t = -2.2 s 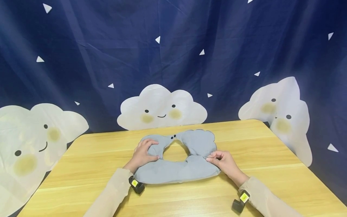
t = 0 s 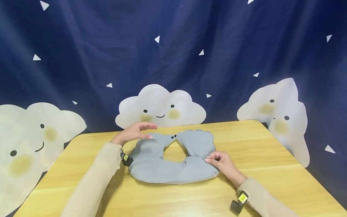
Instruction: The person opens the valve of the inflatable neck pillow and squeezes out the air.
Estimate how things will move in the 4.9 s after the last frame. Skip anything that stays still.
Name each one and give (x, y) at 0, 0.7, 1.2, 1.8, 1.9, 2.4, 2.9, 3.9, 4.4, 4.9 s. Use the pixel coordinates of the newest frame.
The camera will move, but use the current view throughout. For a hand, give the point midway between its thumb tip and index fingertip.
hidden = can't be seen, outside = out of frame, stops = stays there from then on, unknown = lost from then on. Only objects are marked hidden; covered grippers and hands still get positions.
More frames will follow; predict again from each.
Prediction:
left hand: (154, 133) (162, 134) (163, 140) (162, 143) (162, 144) (163, 147) (163, 146) (153, 157) (152, 162) (153, 169)

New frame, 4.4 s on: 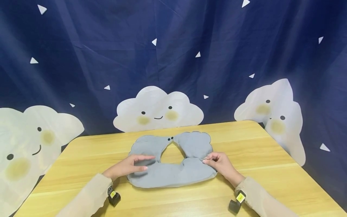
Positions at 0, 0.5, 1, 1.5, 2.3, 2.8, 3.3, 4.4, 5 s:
left hand: (150, 163) (151, 170) (155, 175) unknown

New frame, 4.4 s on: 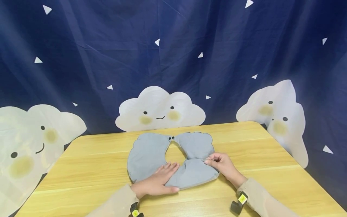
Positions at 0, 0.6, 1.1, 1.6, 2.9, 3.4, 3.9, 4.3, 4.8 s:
left hand: (178, 177) (179, 177) (181, 176) (188, 170) (197, 171) (198, 173) unknown

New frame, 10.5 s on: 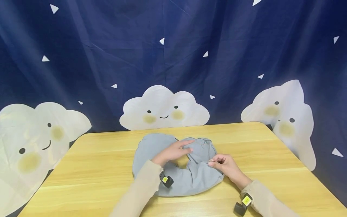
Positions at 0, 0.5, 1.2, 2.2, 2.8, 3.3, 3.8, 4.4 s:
left hand: (193, 145) (158, 135) (157, 140) (164, 148) (164, 148) (166, 152) (164, 157) (167, 165)

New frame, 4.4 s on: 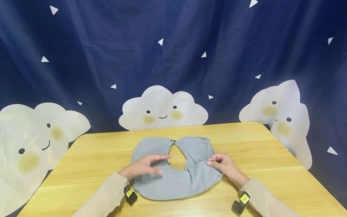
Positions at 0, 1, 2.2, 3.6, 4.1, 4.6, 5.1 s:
left hand: (166, 165) (169, 175) (173, 175) (198, 152) (199, 157) (202, 159) (203, 160)

